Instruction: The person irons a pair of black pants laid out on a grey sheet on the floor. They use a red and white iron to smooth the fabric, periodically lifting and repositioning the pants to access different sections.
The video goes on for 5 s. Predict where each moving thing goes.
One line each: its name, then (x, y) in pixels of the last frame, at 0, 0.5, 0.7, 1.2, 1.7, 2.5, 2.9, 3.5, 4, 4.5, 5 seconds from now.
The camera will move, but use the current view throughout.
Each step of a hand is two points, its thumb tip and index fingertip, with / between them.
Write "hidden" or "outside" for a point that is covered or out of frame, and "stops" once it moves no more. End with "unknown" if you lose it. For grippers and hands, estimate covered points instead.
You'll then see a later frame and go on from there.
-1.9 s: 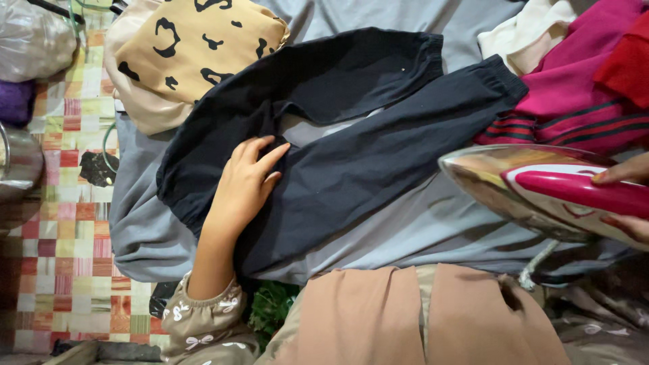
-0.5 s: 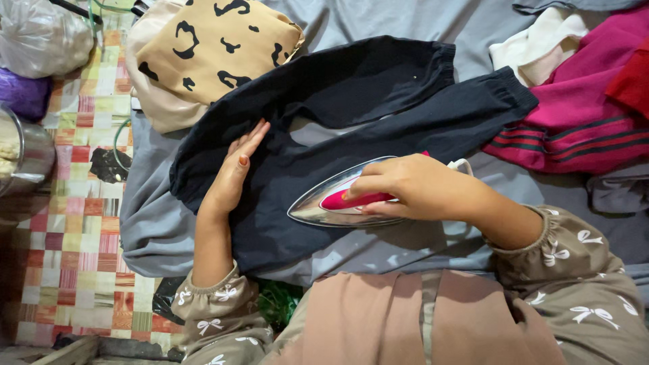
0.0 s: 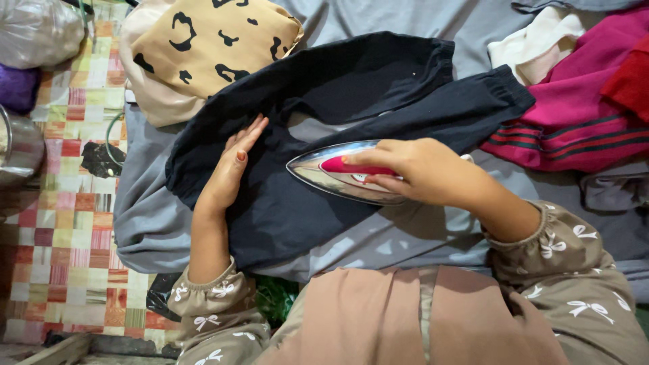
red and white iron: (363, 170) (353, 171) (346, 195) (342, 197) (339, 203) (344, 181) (340, 186) (339, 190) (339, 199) (337, 210) (344, 181)
right hand: (370, 184)/(345, 161) (362, 187)/(336, 166) (356, 213)/(335, 192) (353, 213)/(337, 199) (347, 223)/(328, 208) (352, 193)/(332, 173) (349, 199)/(328, 180) (350, 203)/(332, 185) (354, 216)/(332, 199) (347, 229)/(326, 215) (352, 190)/(336, 170)

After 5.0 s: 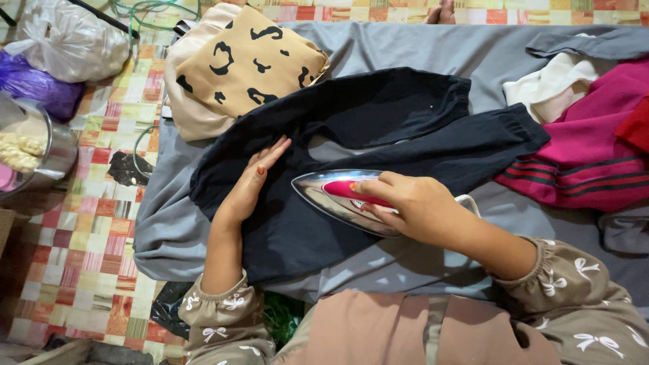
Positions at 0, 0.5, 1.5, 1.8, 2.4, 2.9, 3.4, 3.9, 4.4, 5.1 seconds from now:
red and white iron: (365, 200) (365, 210) (388, 190) (390, 190) (428, 166) (408, 195) (414, 194) (410, 195) (419, 179) (422, 177)
right hand: (371, 209)/(357, 189) (377, 224)/(362, 204) (399, 199)/(389, 174) (400, 201)/(388, 176) (441, 171)/(428, 139) (424, 207)/(408, 180) (425, 206)/(403, 178) (425, 210)/(404, 179) (427, 192)/(413, 163) (429, 188)/(418, 159)

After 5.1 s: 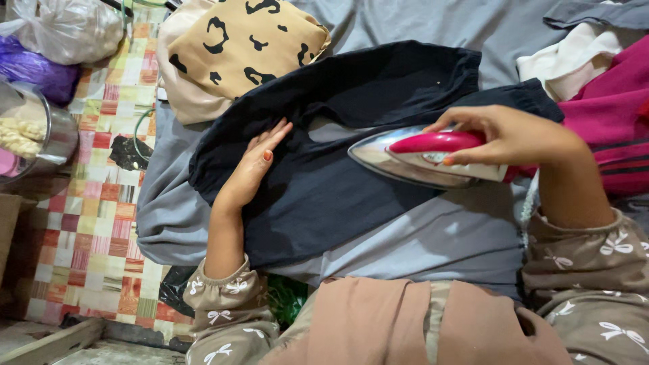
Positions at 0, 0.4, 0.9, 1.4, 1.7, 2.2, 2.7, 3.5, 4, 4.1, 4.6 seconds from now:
red and white iron: (431, 155) (415, 180) (415, 176) (445, 150) (417, 177) (469, 136) (406, 190) (414, 163) (408, 164) (426, 153) (393, 185)
right hand: (438, 167)/(427, 135) (423, 189)/(407, 162) (421, 187)/(408, 160) (448, 156)/(440, 131) (425, 186)/(410, 159) (472, 139)/(480, 131) (412, 205)/(408, 175) (422, 172)/(428, 149) (414, 168)/(414, 143) (428, 158)/(432, 138) (398, 196)/(402, 172)

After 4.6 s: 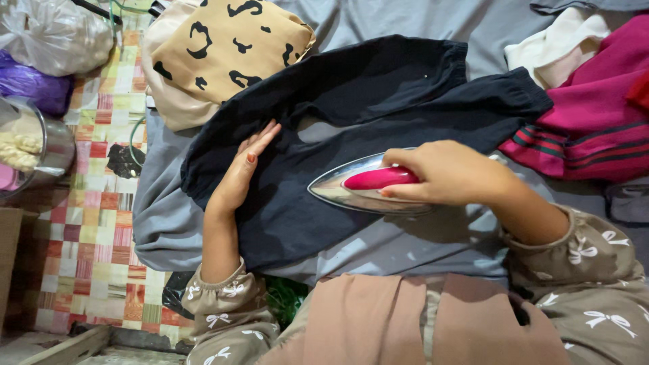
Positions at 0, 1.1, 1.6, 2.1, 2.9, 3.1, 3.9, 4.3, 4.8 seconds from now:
red and white iron: (383, 184) (380, 183) (416, 136) (373, 195) (404, 159) (382, 186) (394, 167) (394, 180) (423, 143)
right hand: (388, 194)/(392, 169) (380, 194)/(384, 169) (412, 137)/(423, 125) (372, 207)/(375, 178) (403, 168)/(409, 142) (385, 198)/(390, 173) (399, 178)/(402, 150) (397, 191)/(402, 164) (422, 150)/(436, 134)

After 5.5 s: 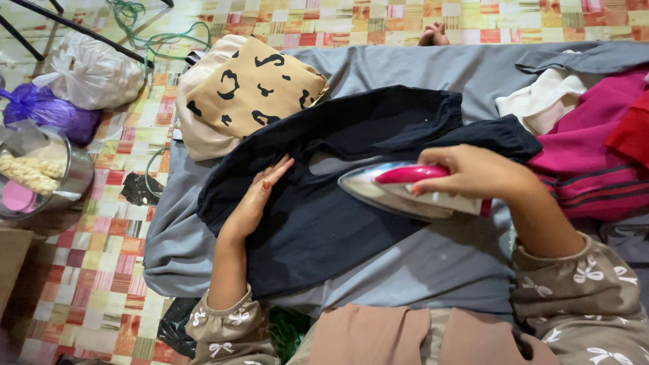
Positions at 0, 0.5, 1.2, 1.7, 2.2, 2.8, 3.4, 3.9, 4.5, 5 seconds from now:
red and white iron: (413, 189) (386, 214) (416, 190) (419, 194) (418, 198) (439, 179) (392, 210) (391, 210) (401, 200) (383, 222)
right hand: (411, 194)/(421, 180) (389, 224)/(396, 200) (418, 198)/(427, 177) (423, 200)/(431, 183) (427, 208)/(432, 184) (439, 185)/(447, 176) (396, 220)/(400, 195) (395, 222)/(405, 203) (401, 206)/(414, 187) (385, 236)/(393, 213)

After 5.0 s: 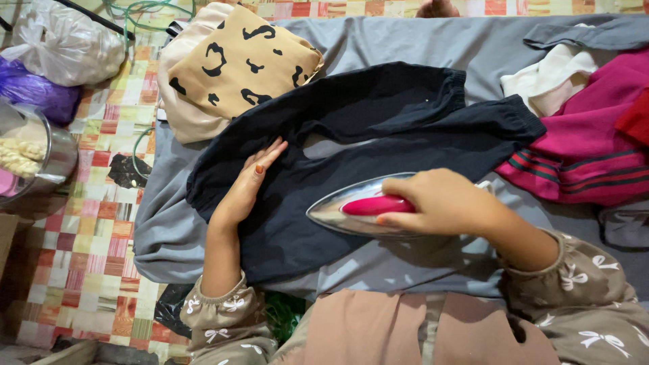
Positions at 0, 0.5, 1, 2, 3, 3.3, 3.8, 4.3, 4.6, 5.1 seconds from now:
red and white iron: (380, 208) (386, 184) (378, 208) (381, 183) (374, 214) (384, 184) (372, 214) (403, 166) (378, 198) (389, 178)
right hand: (382, 222)/(390, 199) (386, 190)/(404, 177) (379, 219)/(388, 195) (380, 192)/(398, 177) (373, 228)/(383, 204) (386, 190)/(404, 175) (371, 230)/(381, 207) (401, 165)/(421, 157) (377, 209)/(392, 190) (389, 180)/(410, 166)

